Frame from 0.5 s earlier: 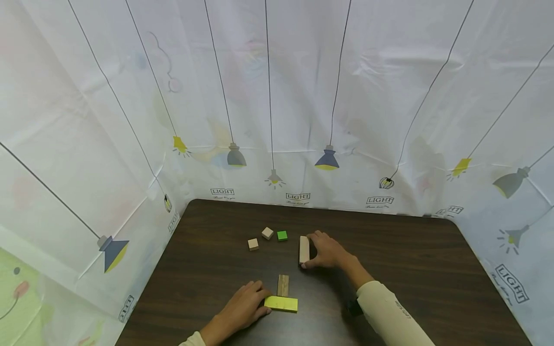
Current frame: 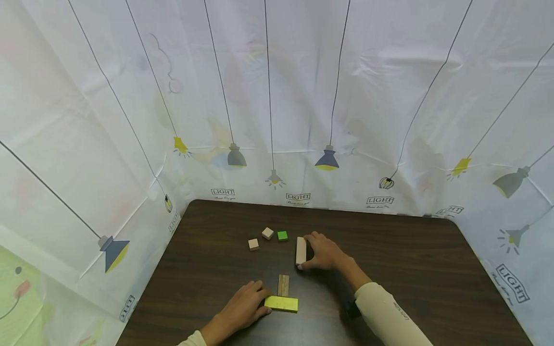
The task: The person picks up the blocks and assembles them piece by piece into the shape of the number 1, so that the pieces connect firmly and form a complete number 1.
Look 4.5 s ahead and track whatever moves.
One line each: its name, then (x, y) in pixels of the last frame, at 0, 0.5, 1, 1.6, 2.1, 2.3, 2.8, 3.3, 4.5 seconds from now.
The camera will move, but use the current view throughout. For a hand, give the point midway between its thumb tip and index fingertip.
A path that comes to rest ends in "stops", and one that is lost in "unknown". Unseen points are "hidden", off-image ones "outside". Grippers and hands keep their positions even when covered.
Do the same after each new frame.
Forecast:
long pale wooden block: (301, 251) (298, 252) (295, 254) (292, 255) (291, 256) (290, 257) (289, 258) stops
right hand: (307, 249) (305, 251) (301, 253) (298, 254) (297, 255) (296, 255) (294, 256) stops

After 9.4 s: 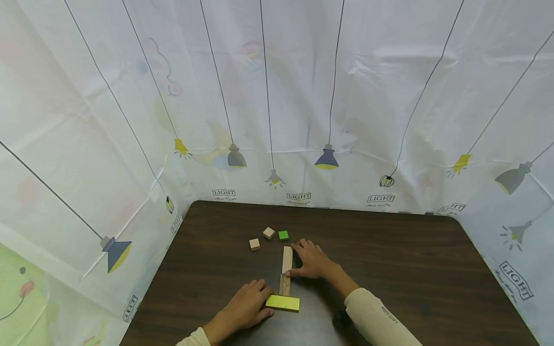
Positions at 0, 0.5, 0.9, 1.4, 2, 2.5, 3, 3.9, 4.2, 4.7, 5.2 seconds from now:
right hand: (294, 256) (295, 252) (295, 240) (293, 235) stops

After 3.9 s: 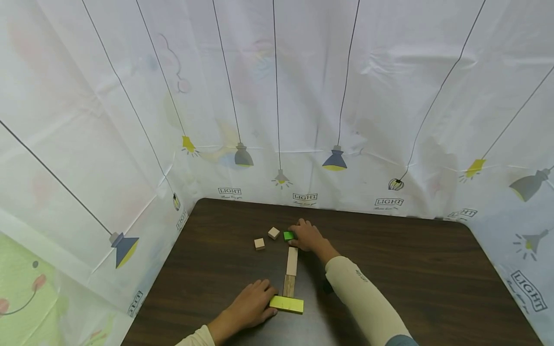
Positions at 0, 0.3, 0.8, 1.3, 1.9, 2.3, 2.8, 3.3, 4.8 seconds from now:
right hand: (295, 235) (296, 235) (298, 236) (299, 236) (301, 236) (303, 237) stops

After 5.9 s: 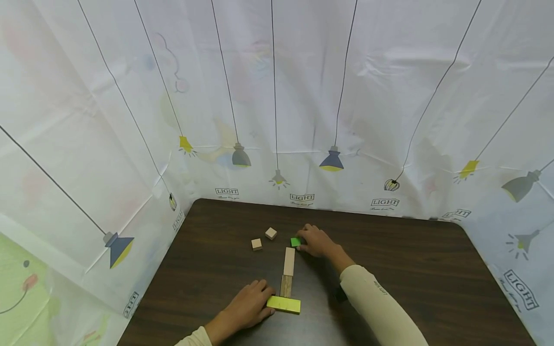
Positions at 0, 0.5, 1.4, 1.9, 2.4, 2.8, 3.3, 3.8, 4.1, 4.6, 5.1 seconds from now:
left hand: (283, 300) (283, 300) (283, 300) (283, 299) (281, 299) (278, 297) (277, 292) (268, 266) (267, 259) (266, 250) (268, 243)

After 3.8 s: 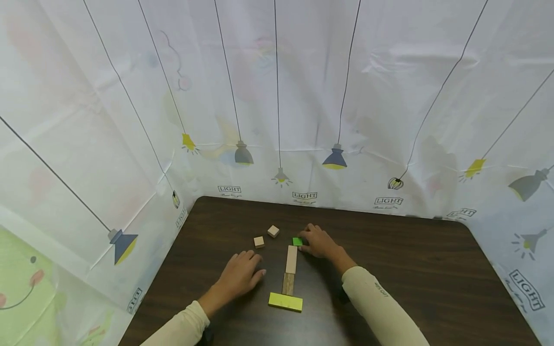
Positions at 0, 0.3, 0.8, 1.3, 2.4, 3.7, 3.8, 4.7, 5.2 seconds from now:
left hand: (271, 264) (270, 257) (269, 248) (270, 241) (275, 233) stops

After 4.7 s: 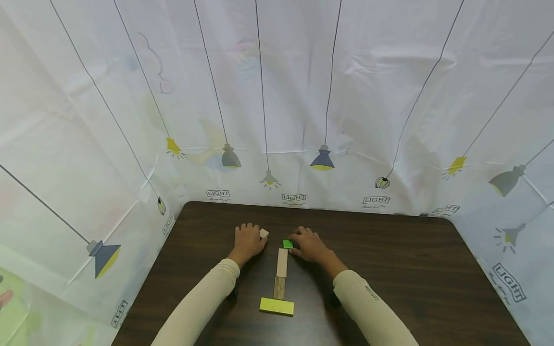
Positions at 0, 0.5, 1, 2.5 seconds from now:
small pale wooden cube: (263, 234) (263, 234) (264, 233) (273, 239)
left hand: (269, 234) (268, 234) (269, 234) (279, 239)

